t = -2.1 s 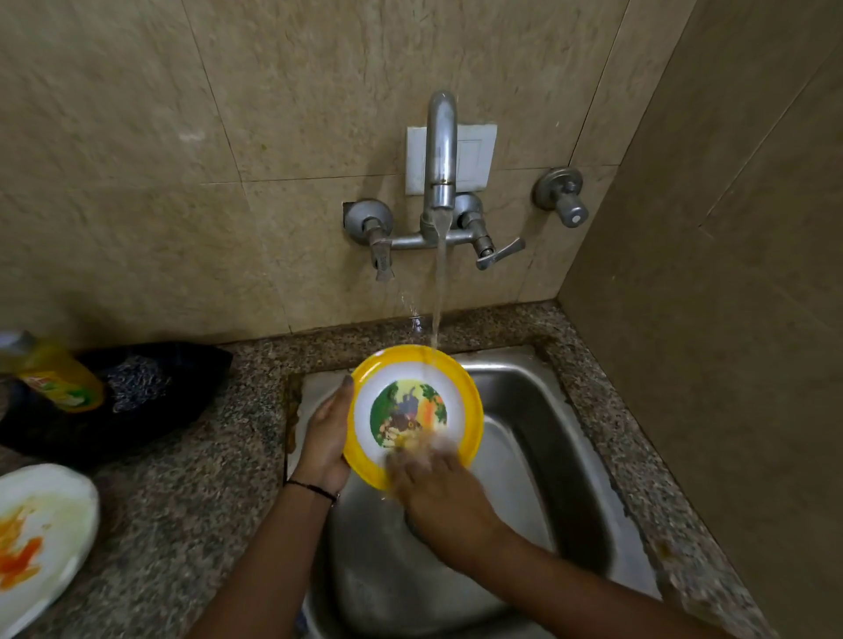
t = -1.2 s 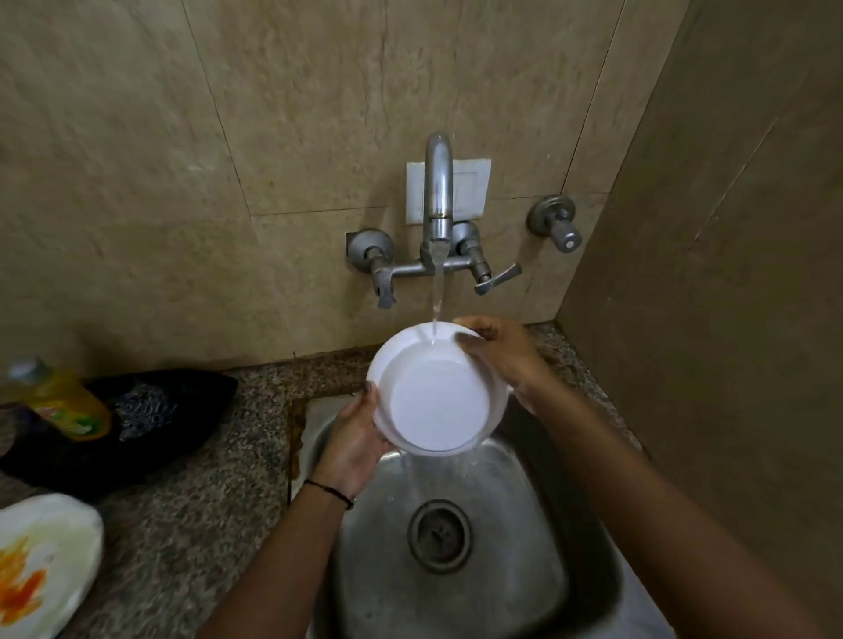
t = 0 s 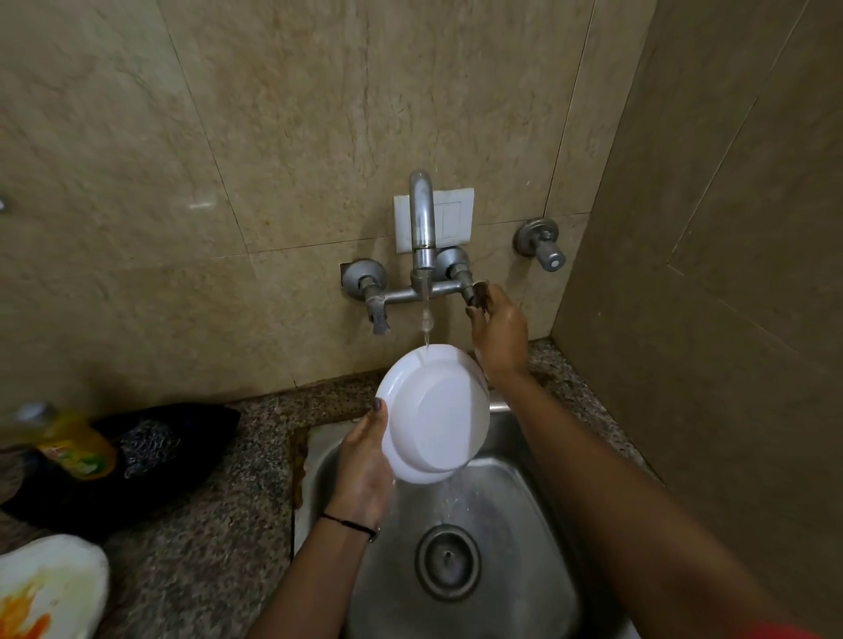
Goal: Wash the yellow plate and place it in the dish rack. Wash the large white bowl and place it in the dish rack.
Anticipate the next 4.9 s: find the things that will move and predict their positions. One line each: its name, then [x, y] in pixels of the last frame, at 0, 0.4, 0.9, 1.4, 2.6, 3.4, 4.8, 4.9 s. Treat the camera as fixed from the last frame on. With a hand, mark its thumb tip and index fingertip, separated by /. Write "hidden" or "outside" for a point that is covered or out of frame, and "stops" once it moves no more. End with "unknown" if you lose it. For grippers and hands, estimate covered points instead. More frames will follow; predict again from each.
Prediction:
yellow-rimmed plate with white underside: [432, 412] [424, 458] [447, 544] [307, 478] outside outside stops
large white scalloped bowl: [37, 601] [37, 601] [37, 601] [37, 601] [37, 601] [37, 601] [440, 512] [441, 490]
left hand: [381, 401]/[397, 396] [367, 455]/[384, 442] [407, 589]/[408, 580] [219, 552]/[235, 535] outside outside [378, 530]/[394, 524] [385, 512]/[394, 501]
right hand: [474, 308]/[476, 288] [494, 445]/[473, 459] [488, 560]/[481, 541] [368, 444]/[363, 442] outside outside [501, 486]/[489, 459] [498, 456]/[490, 431]

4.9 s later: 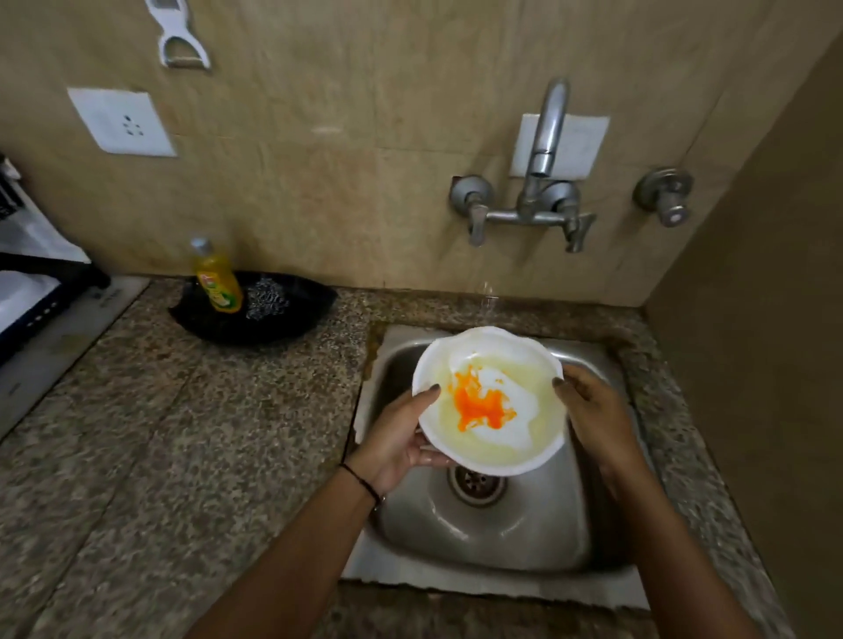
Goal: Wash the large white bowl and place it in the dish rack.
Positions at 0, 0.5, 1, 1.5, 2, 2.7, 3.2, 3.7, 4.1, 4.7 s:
large white scalloped bowl: [490, 401] [501, 361] [495, 357] [497, 368] [497, 360] [490, 368] [489, 380] [472, 367] [468, 374] [493, 388]
left hand: [441, 389]/[449, 388] [446, 341]/[467, 346] [449, 329]/[473, 345] [444, 341]/[463, 356] [443, 341]/[469, 361] [440, 338]/[452, 354] [443, 344]/[458, 364] [439, 340]/[440, 343] [443, 355]/[441, 337] [458, 389]/[466, 349]
right hand: [554, 380]/[552, 359] [575, 222]/[577, 222] [509, 316]/[528, 275] [496, 404]/[491, 397] [443, 383]/[444, 353] [458, 383]/[465, 351] [472, 353]/[501, 327] [509, 372]/[535, 363] [508, 371]/[509, 358] [486, 327]/[477, 317]

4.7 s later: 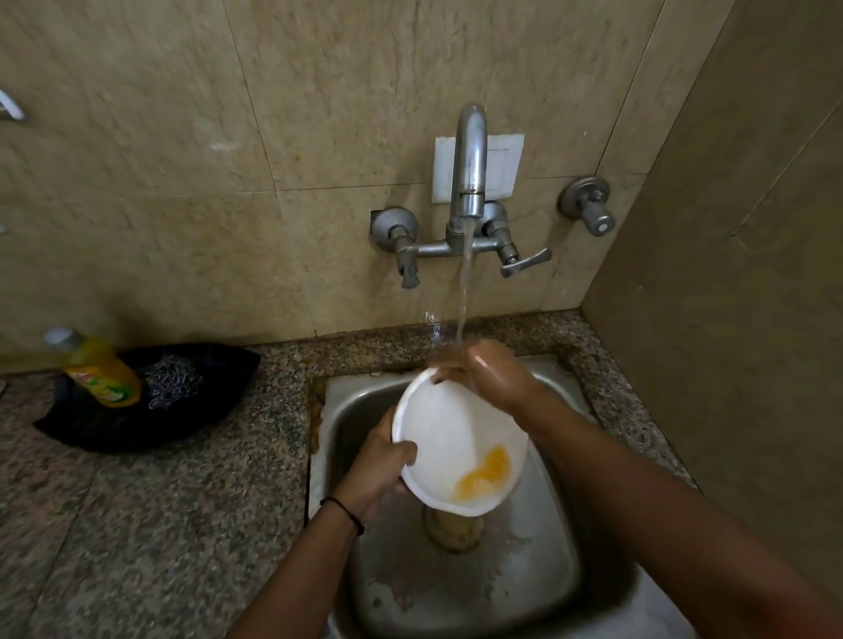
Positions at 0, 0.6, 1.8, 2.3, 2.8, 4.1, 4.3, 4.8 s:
large white scalloped bowl: [460, 441] [446, 404] [420, 397] [443, 401] [430, 407] [458, 387] [466, 360] [451, 365]
left hand: [422, 455]/[422, 401] [416, 410]/[423, 394] [405, 436]/[405, 398] [383, 389]/[408, 391] [376, 398]/[403, 402] [411, 362]/[429, 363] [411, 348]/[432, 347] [402, 349]/[425, 346]
right hand: [440, 374]/[428, 363] [452, 346]/[451, 344] [470, 385]/[481, 369] [390, 431]/[387, 383] [424, 481]/[412, 447] [480, 327]/[478, 310] [433, 356]/[423, 323] [483, 311]/[478, 298]

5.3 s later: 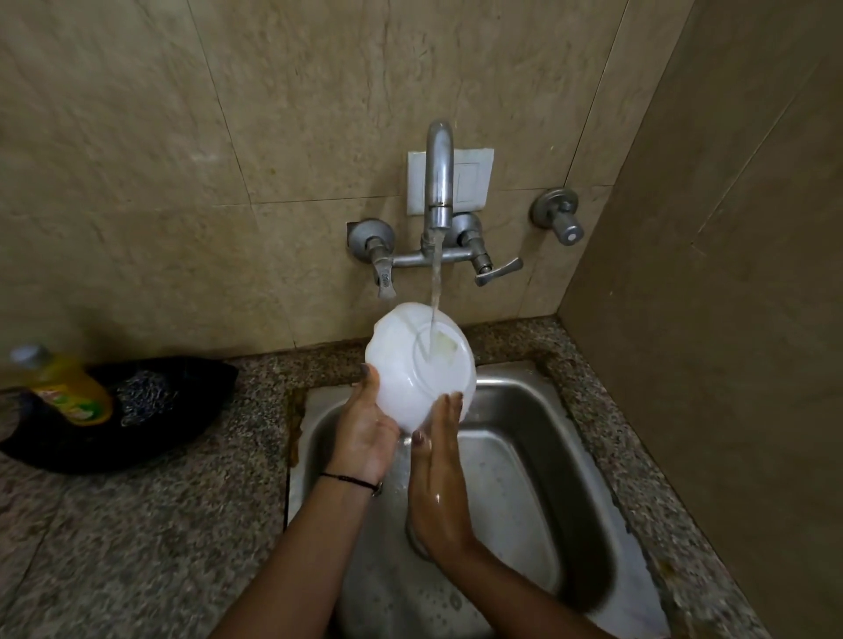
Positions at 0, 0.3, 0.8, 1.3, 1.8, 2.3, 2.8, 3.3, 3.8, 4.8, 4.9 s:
large white scalloped bowl: [420, 369] [431, 370] [435, 375] [425, 378] [419, 384] [419, 390] [442, 390] [430, 378] [441, 408] [415, 403] [416, 412]
left hand: [374, 358]/[395, 362] [386, 358]/[409, 360] [391, 365]/[415, 372] [381, 367]/[407, 367] [364, 374]/[394, 373] [367, 380]/[396, 378] [385, 378]/[408, 378] [367, 378]/[393, 367] [380, 402]/[412, 395] [362, 389]/[397, 390] [366, 394]/[396, 390]
right hand: [415, 434]/[447, 391] [415, 388]/[414, 350] [411, 415]/[410, 362] [431, 368]/[439, 333] [415, 377]/[438, 330] [412, 392]/[427, 338] [403, 387]/[402, 349] [473, 335]/[466, 345] [471, 319]/[473, 358] [388, 448]/[370, 416] [394, 425]/[381, 385]

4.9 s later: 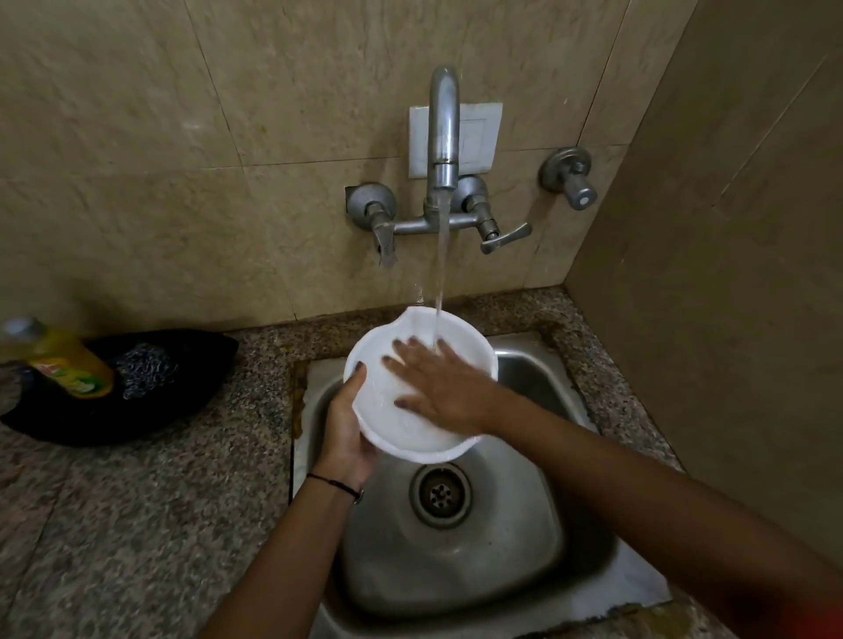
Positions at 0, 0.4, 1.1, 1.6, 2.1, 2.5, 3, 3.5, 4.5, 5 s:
large white scalloped bowl: [420, 385] [407, 391] [413, 378] [426, 396] [394, 349] [427, 367] [431, 371] [466, 414] outside outside
left hand: [368, 367]/[399, 362] [367, 364]/[382, 360] [392, 398]/[384, 381] [378, 364]/[380, 368] [383, 379]/[386, 362] [402, 404]/[396, 369] [398, 401]/[390, 359] [433, 453]/[419, 412] outside outside
right hand: [398, 398]/[384, 357] [418, 367]/[409, 323] [443, 409]/[446, 400] [415, 342]/[427, 327] [435, 365]/[431, 365] [491, 271]/[507, 267] [496, 238]/[499, 223] [417, 402]/[417, 401] outside outside

